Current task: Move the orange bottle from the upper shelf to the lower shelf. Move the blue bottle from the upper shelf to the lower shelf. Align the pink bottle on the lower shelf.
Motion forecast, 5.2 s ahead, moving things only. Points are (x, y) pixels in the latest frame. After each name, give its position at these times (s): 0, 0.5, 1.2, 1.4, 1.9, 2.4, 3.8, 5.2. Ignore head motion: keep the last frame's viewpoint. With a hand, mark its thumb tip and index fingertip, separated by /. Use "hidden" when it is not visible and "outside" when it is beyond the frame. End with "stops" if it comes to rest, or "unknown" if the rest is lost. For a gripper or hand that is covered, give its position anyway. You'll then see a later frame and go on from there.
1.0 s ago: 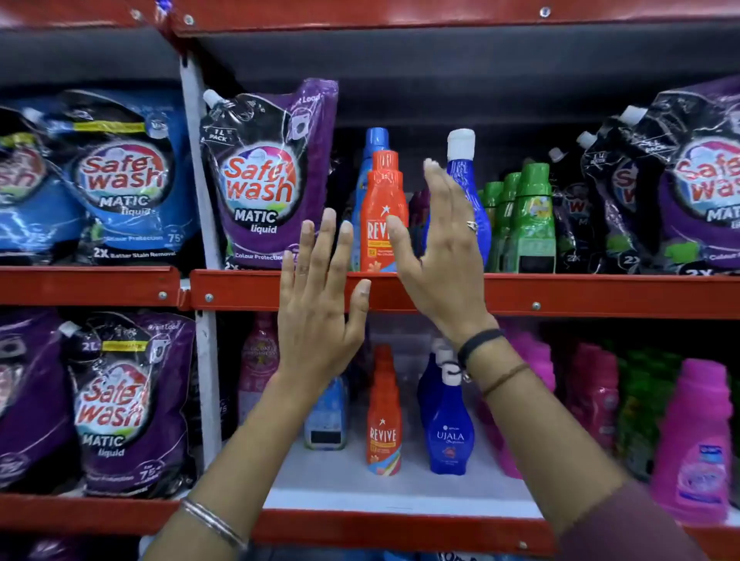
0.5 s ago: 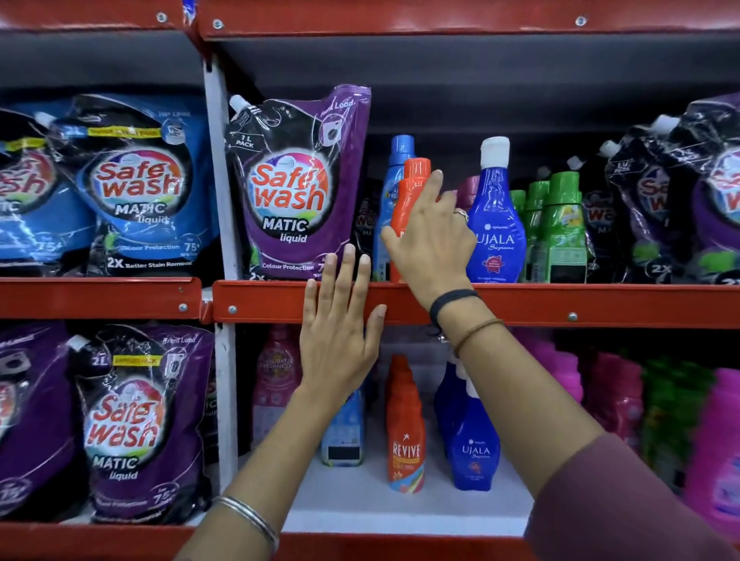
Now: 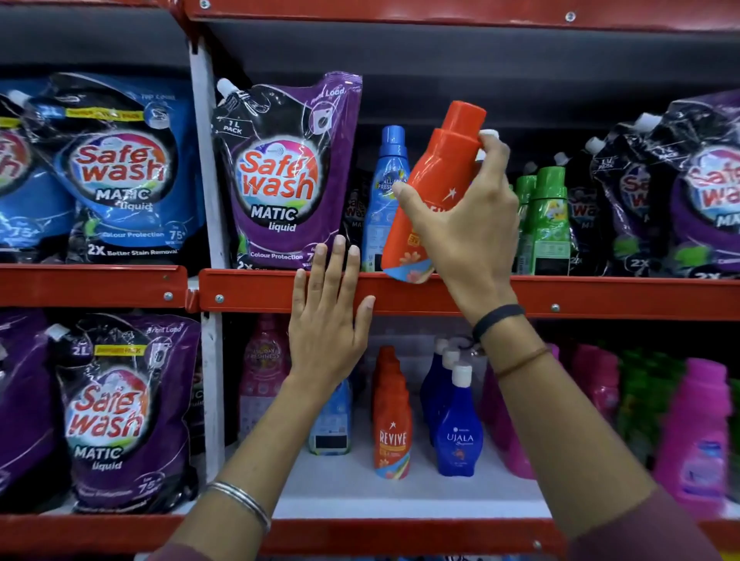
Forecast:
orange Revive bottle: (434, 194) (434, 377) (392, 443) (393, 444) (401, 455) stops
dark blue Ujala bottle with white cap: (481, 206) (481, 206) (481, 206) (481, 206) (481, 206) (474, 207) (489, 434) (473, 444)
left hand: (366, 292)/(349, 245) (365, 296)/(350, 249) (365, 295)/(350, 249) (365, 295)/(350, 249) (405, 298)/(394, 251) (435, 297)/(415, 251) (433, 296)/(415, 251) (477, 294)/(462, 249)
right hand: (398, 175)/(478, 135) (401, 370)/(462, 325) (367, 450)/(409, 414) (363, 454)/(413, 409) (481, 300)/(521, 292) (440, 233)/(506, 202) (457, 457)/(505, 423) (664, 428)/(729, 424)

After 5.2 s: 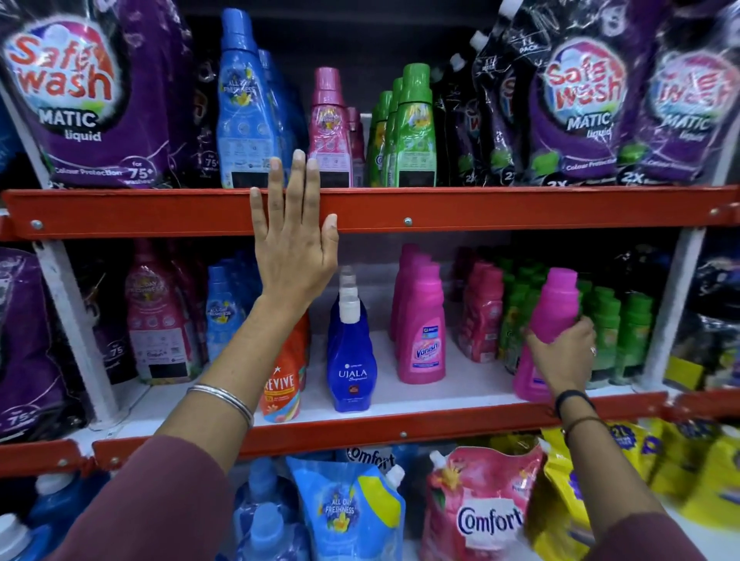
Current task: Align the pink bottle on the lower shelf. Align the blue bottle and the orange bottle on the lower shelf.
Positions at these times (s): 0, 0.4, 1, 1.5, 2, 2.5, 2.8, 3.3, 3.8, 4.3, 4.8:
pink Vanish bottle: (547, 334) (533, 330) (440, 338) (428, 340) stops
left hand: (328, 210)/(306, 160) (327, 210)/(305, 160) (327, 210)/(306, 160) (336, 232)/(316, 180) (433, 354)/(411, 327) (426, 355)/(413, 338) (414, 355)/(410, 338) (349, 366)/(348, 337) (321, 360)/(336, 342) (308, 368)/(325, 341) (237, 366)/(257, 345)
right hand: (524, 332)/(577, 324) (509, 325)/(554, 320) (417, 330)/(465, 325) (406, 327)/(458, 333) (484, 344)/(467, 343) (485, 347)/(453, 353) (487, 350)/(456, 351) (421, 369)/(404, 354) (396, 357)/(371, 355) (386, 365)/(372, 356) (302, 363)/(294, 358)

